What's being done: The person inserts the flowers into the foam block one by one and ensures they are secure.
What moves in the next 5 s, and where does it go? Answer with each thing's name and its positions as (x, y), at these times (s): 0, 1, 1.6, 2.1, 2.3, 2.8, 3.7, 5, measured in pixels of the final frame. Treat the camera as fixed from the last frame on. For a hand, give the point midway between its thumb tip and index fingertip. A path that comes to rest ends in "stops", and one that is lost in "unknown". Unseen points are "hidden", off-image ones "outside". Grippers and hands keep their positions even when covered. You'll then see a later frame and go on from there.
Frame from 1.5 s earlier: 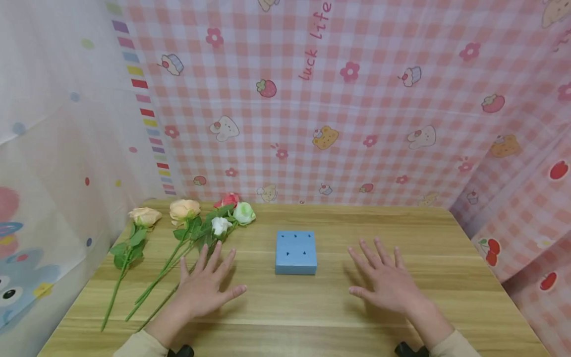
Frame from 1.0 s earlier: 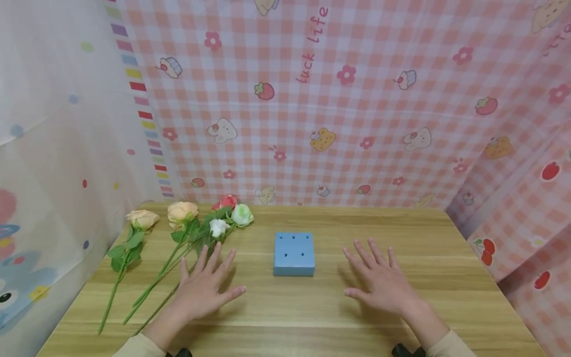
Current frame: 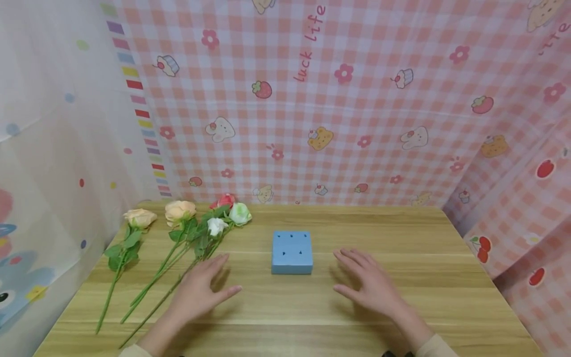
pale green rose: (220, 239) (220, 239) (220, 239) (220, 239) (222, 240) (225, 242) (232, 244) (238, 233)
left hand: (236, 265) (200, 263) (199, 272) (201, 276) (203, 275) (210, 275) (211, 277) (216, 268)
right hand: (332, 265) (318, 257) (309, 252) (304, 250) stops

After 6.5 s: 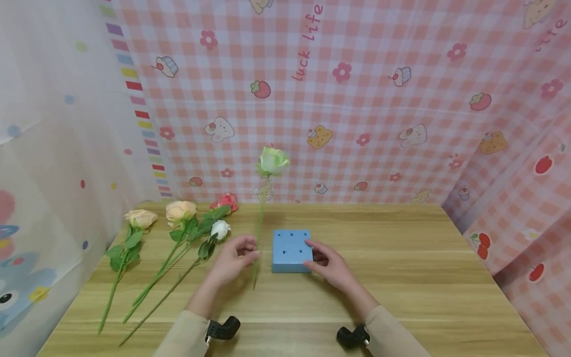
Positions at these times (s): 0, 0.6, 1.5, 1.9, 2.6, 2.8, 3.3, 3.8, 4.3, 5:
pale green rose: (263, 204) (276, 199) (290, 186) (296, 182) (309, 181) stops
left hand: (259, 246) (274, 241) (288, 226) (292, 222) (303, 217) (304, 215) stops

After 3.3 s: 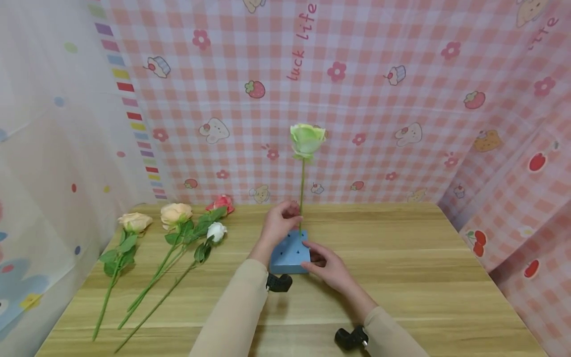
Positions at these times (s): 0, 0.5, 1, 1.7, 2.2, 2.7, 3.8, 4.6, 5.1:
pale green rose: (303, 177) (306, 182) (306, 182) (304, 179) (309, 187) (310, 192) (311, 198) stops
left hand: (300, 212) (301, 213) (302, 213) (301, 212) (303, 215) (303, 219) (303, 224) (303, 224) (298, 222)

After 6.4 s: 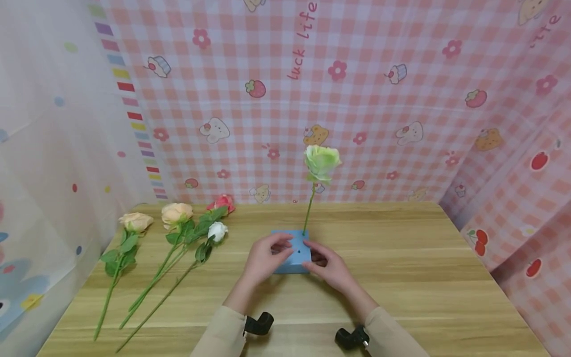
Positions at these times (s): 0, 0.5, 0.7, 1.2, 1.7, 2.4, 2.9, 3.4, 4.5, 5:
left hand: (291, 241) (265, 248) (252, 251) (226, 259) (199, 264) (186, 273) (184, 280) (179, 283) (178, 287) (178, 280)

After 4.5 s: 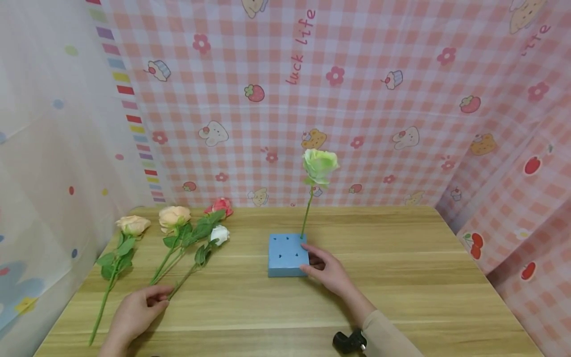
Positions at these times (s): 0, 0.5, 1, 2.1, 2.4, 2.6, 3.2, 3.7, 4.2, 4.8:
white rose with dark leaves: (190, 272) (189, 263) (175, 257) (169, 244) (190, 235) (193, 234) (182, 235) (194, 228) (222, 223) (244, 215)
left hand: (175, 290) (175, 283) (171, 273) (176, 255) (192, 250) (197, 249) (196, 257) (207, 252) (231, 247) (249, 241)

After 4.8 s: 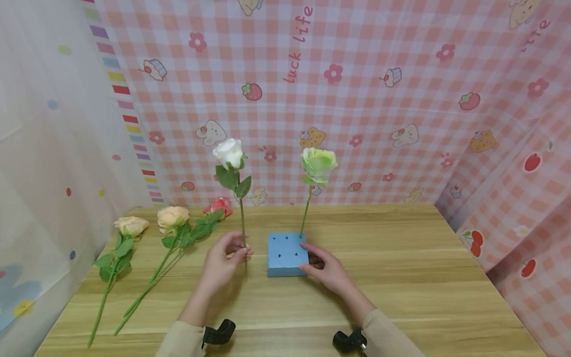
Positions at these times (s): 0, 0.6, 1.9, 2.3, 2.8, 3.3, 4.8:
white rose with dark leaves: (243, 215) (259, 201) (270, 185) (276, 176) (281, 175) (288, 181) (288, 195)
left hand: (248, 241) (262, 229) (275, 215) (282, 206) (285, 204) (289, 210) (288, 220)

